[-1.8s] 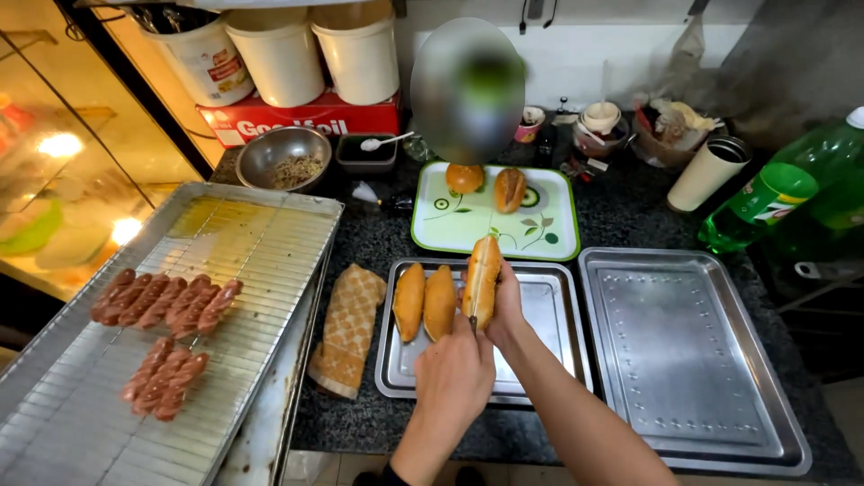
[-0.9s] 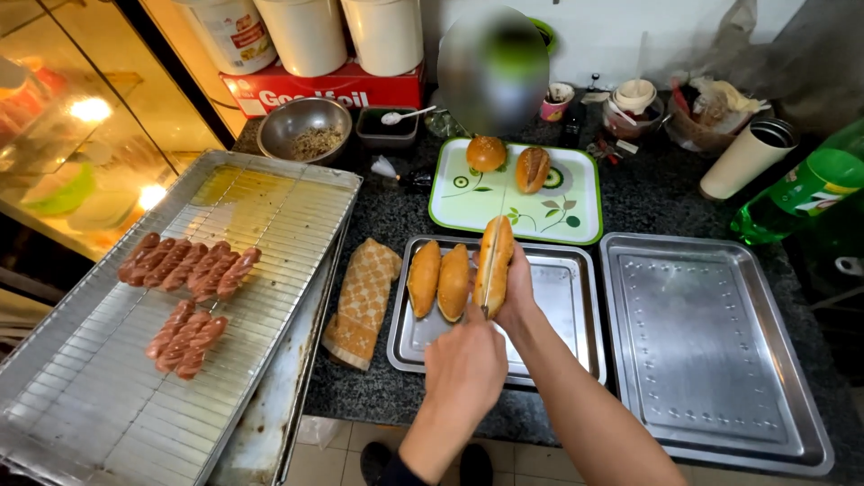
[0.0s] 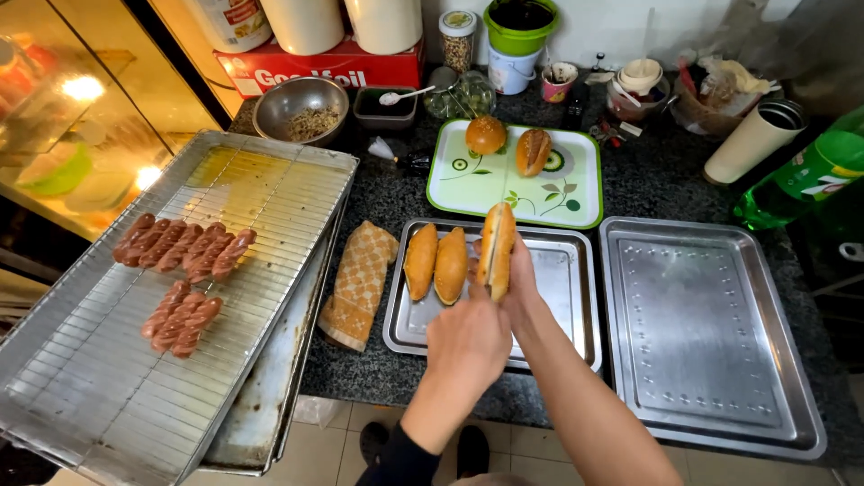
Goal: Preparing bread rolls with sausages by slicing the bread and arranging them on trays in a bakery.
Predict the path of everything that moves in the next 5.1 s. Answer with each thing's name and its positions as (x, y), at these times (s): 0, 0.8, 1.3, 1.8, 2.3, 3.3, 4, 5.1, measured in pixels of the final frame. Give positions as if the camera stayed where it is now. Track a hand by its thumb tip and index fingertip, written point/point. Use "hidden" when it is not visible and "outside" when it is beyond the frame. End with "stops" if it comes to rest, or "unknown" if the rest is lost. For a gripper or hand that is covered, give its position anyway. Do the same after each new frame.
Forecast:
long knife: (489, 267) (495, 288) (494, 281) (500, 281) hidden (410, 293) (371, 309) (309, 279)
oval bread roll: (497, 251) (513, 229) (507, 232) (512, 226) (576, 196) (501, 279) (466, 281) (466, 281)
left hand: (499, 314)/(481, 310) (500, 326)/(484, 324) (500, 321)/(483, 321) (498, 327)/(482, 328) (426, 358)/(424, 353) (401, 347)/(395, 345) (389, 338)/(374, 333) (359, 330)/(346, 321)
right hand: (505, 225)/(488, 238) (520, 203)/(508, 208) (509, 206)/(500, 210) (519, 201)/(509, 208) (596, 175)/(578, 167) (489, 287)/(521, 256) (502, 254)/(521, 237) (483, 246)/(490, 239)

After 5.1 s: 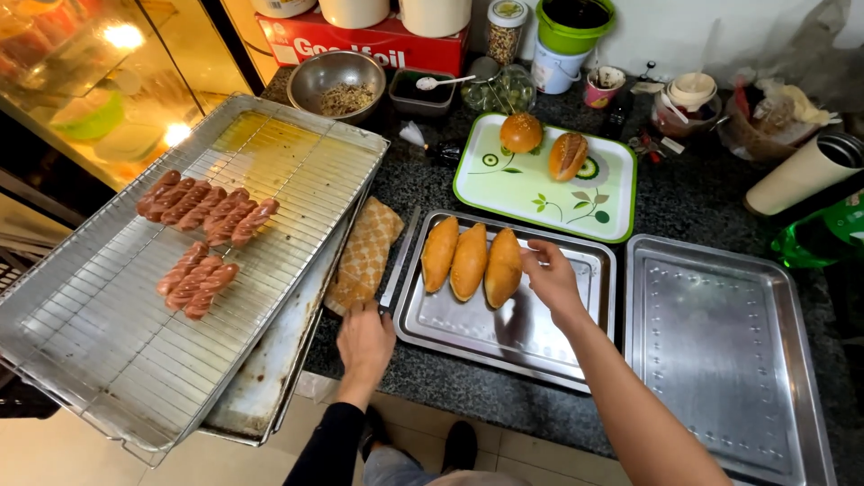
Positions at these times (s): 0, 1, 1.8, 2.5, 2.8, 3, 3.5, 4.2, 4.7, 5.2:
orange checked cloth: (365, 254) (528, 309) (514, 252) (490, 262) (601, 302) (651, 283) (665, 205) (395, 254) stops
left hand: (384, 314)/(372, 303) (534, 305)/(514, 268) (511, 228)/(515, 198) (486, 215)/(472, 195) (595, 305)/(588, 273) (627, 298)/(618, 273) (519, 264)/(503, 254) outside outside unknown
right hand: (523, 251)/(529, 244) (542, 246)/(499, 233) (632, 277)/(572, 257) (553, 291)/(532, 277) (602, 282)/(587, 267) (669, 257)/(654, 257) (632, 176)/(638, 183) (308, 456)/outside outside outside

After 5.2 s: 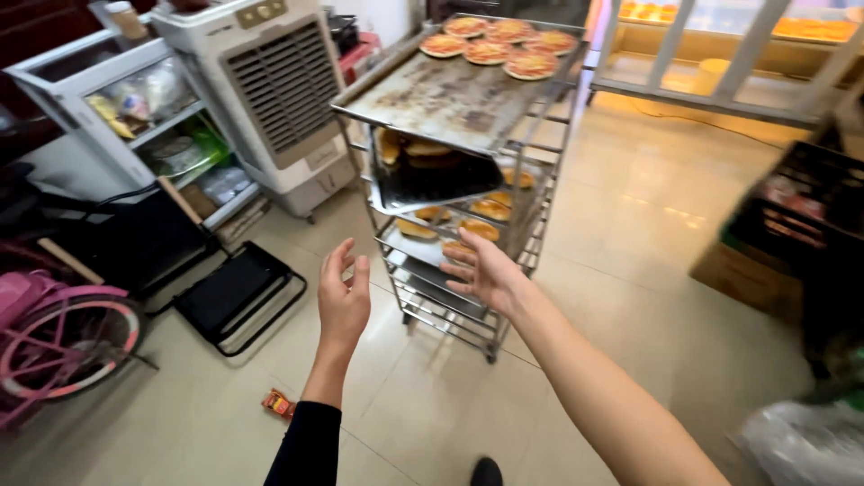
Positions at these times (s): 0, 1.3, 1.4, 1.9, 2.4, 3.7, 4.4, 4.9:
steel tray: (432, 171) (509, 286) (523, 322) (589, 477) outside outside stops
oval bread roll: hidden (422, 254) (435, 292) (486, 409) outside outside outside outside
oval bread roll: hidden (479, 210) (495, 236) (583, 343) outside outside stops
oval bread roll: hidden (502, 232) (520, 263) (604, 388) outside outside stops
oval bread roll: hidden (547, 263) (566, 297) (653, 448) outside outside outside outside
left hand: (363, 258)/(350, 239) (387, 222)/(416, 232) (420, 236)/(449, 263) (529, 324)/(534, 337) outside outside outside outside
right hand: (463, 230)/(458, 239) (622, 381)/(601, 371) (654, 445)/(630, 434) outside outside outside outside outside

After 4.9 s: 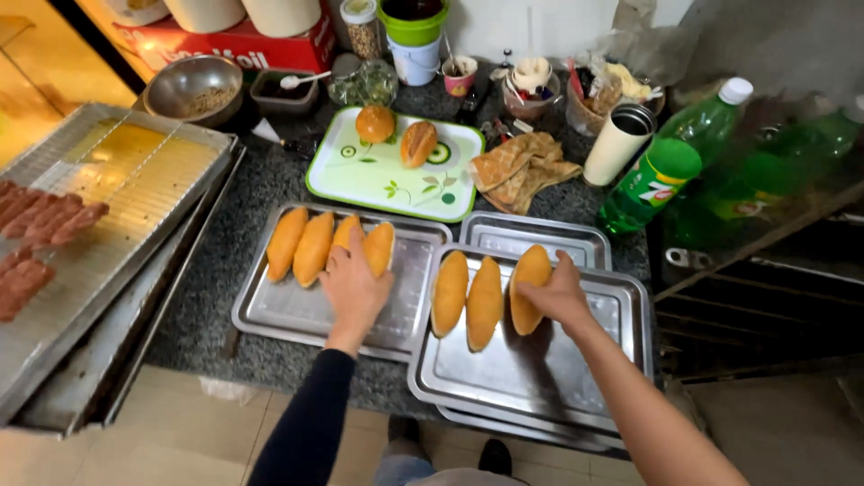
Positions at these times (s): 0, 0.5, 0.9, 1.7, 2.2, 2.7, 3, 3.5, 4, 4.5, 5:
oval bread roll: (450, 292) (421, 252) (425, 260) (468, 236) stops
oval bread roll: (483, 302) (483, 302) (483, 302) (442, 290) (448, 283) (471, 290) (474, 298) (367, 316) (358, 300) stops
oval bread roll: (529, 288) (511, 292) (511, 292) (482, 299) (501, 299) (526, 282) (548, 274) (471, 282) (485, 276) (459, 316) (469, 315)
left hand: (387, 276)/(354, 225) (409, 276)/(376, 242) (386, 273)/(354, 238) (457, 290)/(435, 254) (465, 300)/(434, 254) (483, 314)/(450, 253) (491, 301)/(443, 249) (362, 319)/(395, 270) (467, 325)/(469, 251) (439, 335)/(462, 270) (500, 288)/(490, 243)
right hand: (519, 287)/(561, 250) (436, 271)/(470, 219) (433, 283)/(462, 229) (470, 290)/(504, 250) (492, 286)/(531, 262) (526, 268)/(569, 248) (555, 259)/(597, 247) (477, 266)/(514, 242) (476, 270)/(517, 255) (520, 261)/(556, 254) (485, 260)/(469, 267)

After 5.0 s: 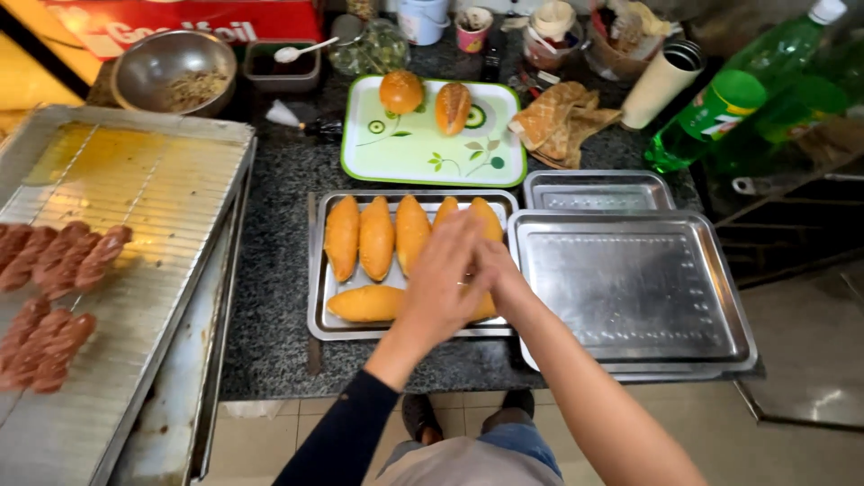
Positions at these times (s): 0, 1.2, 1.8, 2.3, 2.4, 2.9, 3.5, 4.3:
steel tray: (413, 263) (413, 263) (413, 263) (400, 277) (387, 290) (407, 377) hidden hidden
oval bread roll: (412, 234) (412, 234) (412, 234) (399, 245) (385, 259) (381, 341) hidden hidden
oval bread roll: (342, 238) (342, 238) (342, 238) (317, 235) (291, 252) (236, 403) hidden hidden
oval bread roll: (377, 238) (377, 238) (377, 238) (356, 243) (338, 259) (310, 379) hidden hidden
oval bread roll: (445, 216) (445, 216) (444, 227) (444, 231) (427, 231) (404, 239) outside hidden
oval bread roll: (485, 221) (485, 221) (485, 221) (480, 256) (473, 266) (493, 284) hidden hidden
oval bread roll: (367, 304) (367, 304) (367, 304) (351, 312) (336, 332) (348, 463) hidden hidden
oval bread roll: (475, 306) (475, 306) (475, 306) (462, 316) (454, 325) (494, 348) hidden hidden
left hand: (494, 269)/(478, 224) (426, 292)/(408, 240) (322, 275)/(315, 279) (299, 254)/(297, 269) (279, 258)/(274, 275) (232, 338)/(251, 340) outside unknown
right hand: (469, 238)/(452, 246) (460, 218)/(450, 221) (484, 181)/(455, 192) (537, 201)/(514, 205) (542, 199)/(522, 200) (486, 201)/(466, 223) (436, 264)/(391, 271) outside

